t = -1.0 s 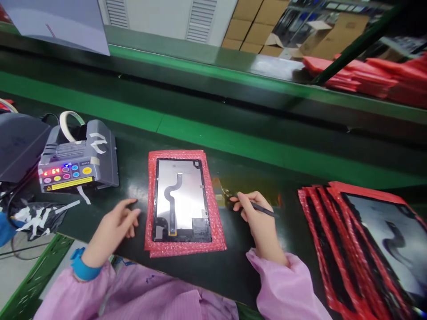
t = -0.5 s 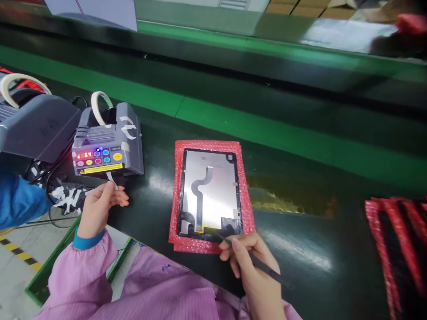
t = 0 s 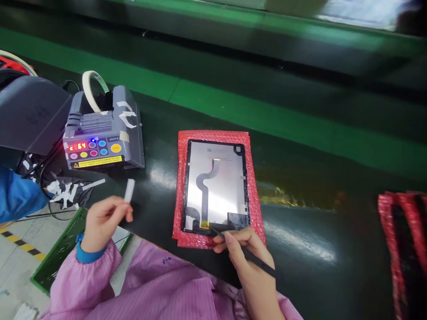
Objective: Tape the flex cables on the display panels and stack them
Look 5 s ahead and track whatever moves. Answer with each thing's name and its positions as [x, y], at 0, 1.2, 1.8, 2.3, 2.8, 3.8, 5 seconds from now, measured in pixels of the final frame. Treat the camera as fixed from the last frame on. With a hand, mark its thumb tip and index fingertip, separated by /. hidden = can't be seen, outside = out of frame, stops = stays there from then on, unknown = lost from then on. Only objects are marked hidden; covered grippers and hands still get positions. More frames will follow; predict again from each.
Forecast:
black tweezers: [247, 253] [283, 260] [227, 180] [244, 157] outside outside [340, 231]
display panel with red bubble wrap: outside outside outside outside outside [299, 206] [210, 184]
white tape strip: [129, 191] [210, 229] [199, 186] [198, 182] hidden hidden hidden
left hand: [129, 200]/[127, 215] [184, 250]/[214, 247] [177, 210]/[200, 202] [175, 204]/[196, 195] [329, 317]/outside [309, 249]/[283, 193] [103, 184]/[111, 192]
right hand: [224, 234]/[226, 245] [250, 237]/[248, 238] [196, 181]/[219, 182] [221, 154]/[240, 157] outside unknown

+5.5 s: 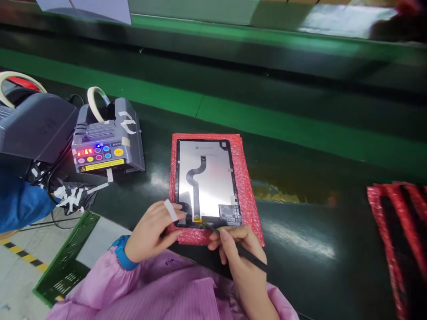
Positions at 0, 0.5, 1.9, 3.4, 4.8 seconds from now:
black tweezers: [240, 249] [235, 244] [240, 198] outside outside
display panel with flex cable: outside outside outside outside [340, 192]
red bubble wrap sleeve: outside outside outside outside [254, 207]
white tape strip: [171, 211] [177, 218] [206, 203] hidden hidden
left hand: [178, 229]/[185, 219] [186, 234]/[195, 220] [192, 255]/[220, 265] outside [254, 255]/[221, 203]
right hand: [220, 231]/[226, 244] [214, 225]/[218, 236] [196, 202]/[228, 202] outside outside

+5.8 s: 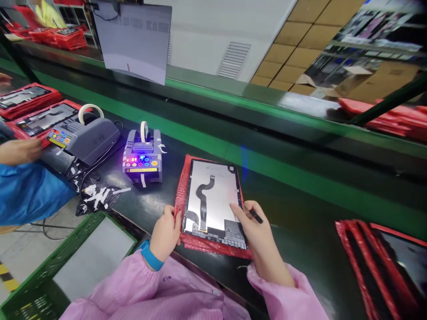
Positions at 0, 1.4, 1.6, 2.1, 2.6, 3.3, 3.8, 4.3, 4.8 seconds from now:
black tweezers: [255, 215] [301, 227] [302, 228] [291, 236] [275, 252] [237, 249] stops
white tape strip: [143, 180] [143, 180] [143, 180] [143, 180] [145, 179] [147, 186] [163, 203] [168, 199] [173, 200]
small yellow tape piece: hidden [267, 211] [264, 207] [252, 215] [228, 230] [203, 227] stops
left hand: [179, 216]/[179, 217] [146, 184]/[148, 188] [150, 185]/[150, 187] [144, 181]/[137, 181] [155, 180]/[148, 185] [153, 192]/[149, 201] [188, 221]/[176, 195] [192, 221]/[181, 197] [198, 226]/[185, 198]
right hand: [232, 202]/[247, 212] [279, 209]/[287, 221] [287, 212]/[294, 226] [270, 220]/[279, 234] [253, 231]/[260, 249] [222, 232]/[225, 248] stops

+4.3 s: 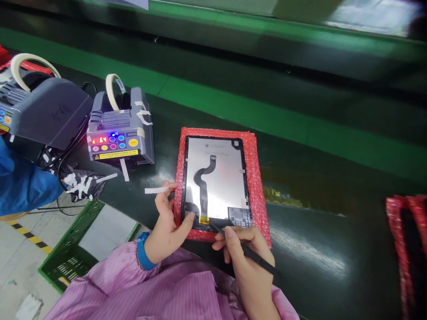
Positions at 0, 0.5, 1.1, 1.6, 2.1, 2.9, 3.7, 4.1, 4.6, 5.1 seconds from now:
black tweezers: [246, 250] [244, 249] [293, 260] [269, 192] [224, 179] [223, 177] [220, 174] [232, 172] [223, 173] [219, 169]
white tape strip: [157, 189] [166, 188] [185, 209] [228, 192] [198, 181] [196, 178] [197, 177] [204, 173] [198, 178] [195, 178]
left hand: [189, 213]/[174, 186] [198, 215]/[180, 185] [185, 226]/[198, 214] [201, 228]/[211, 213] [200, 217]/[207, 205] [202, 213]/[203, 211] [201, 212]/[203, 210] stops
right hand: [225, 230]/[230, 246] [224, 228]/[228, 244] [259, 237]/[256, 240] [227, 195]/[260, 201] [196, 178]/[221, 182] [194, 178]/[219, 180] [195, 175]/[215, 175] [203, 174]/[229, 175] [193, 183]/[219, 174] [190, 181]/[215, 172]

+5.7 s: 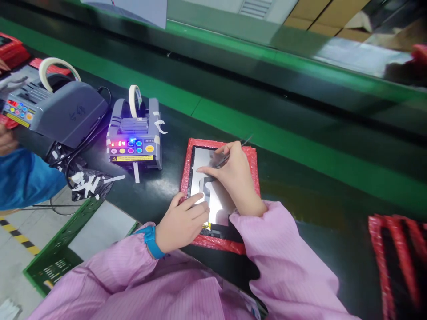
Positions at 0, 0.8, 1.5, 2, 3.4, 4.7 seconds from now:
black tweezers: [230, 154] outside hidden hidden [324, 254] [252, 248]
display panel with red bubble wrap: hidden outside outside [401, 257] [223, 186] [218, 186]
white tape strip: [136, 172] [272, 212] outside [311, 190] [167, 173] [195, 237]
small yellow tape piece: hidden hidden hidden hidden [264, 217] [211, 221]
right hand: [196, 165]/[223, 155] outside outside unknown

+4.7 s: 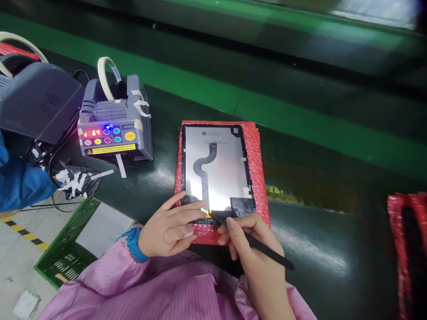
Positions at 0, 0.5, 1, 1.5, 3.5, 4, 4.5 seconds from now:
black tweezers: [254, 242] [304, 261] [234, 167] [223, 165] hidden outside outside
display panel with red bubble wrap: outside outside outside outside outside outside [207, 166]
white tape strip: [189, 234] [235, 247] [200, 172] [196, 167] hidden hidden hidden
left hand: [190, 232]/[198, 238] [218, 278]/[232, 288] [186, 215]/[204, 206] [197, 193]/[197, 182] outside outside [191, 207]/[191, 178]
right hand: [225, 220]/[230, 234] [252, 268]/[275, 268] [203, 165]/[228, 170] [196, 164]/[219, 167] unknown

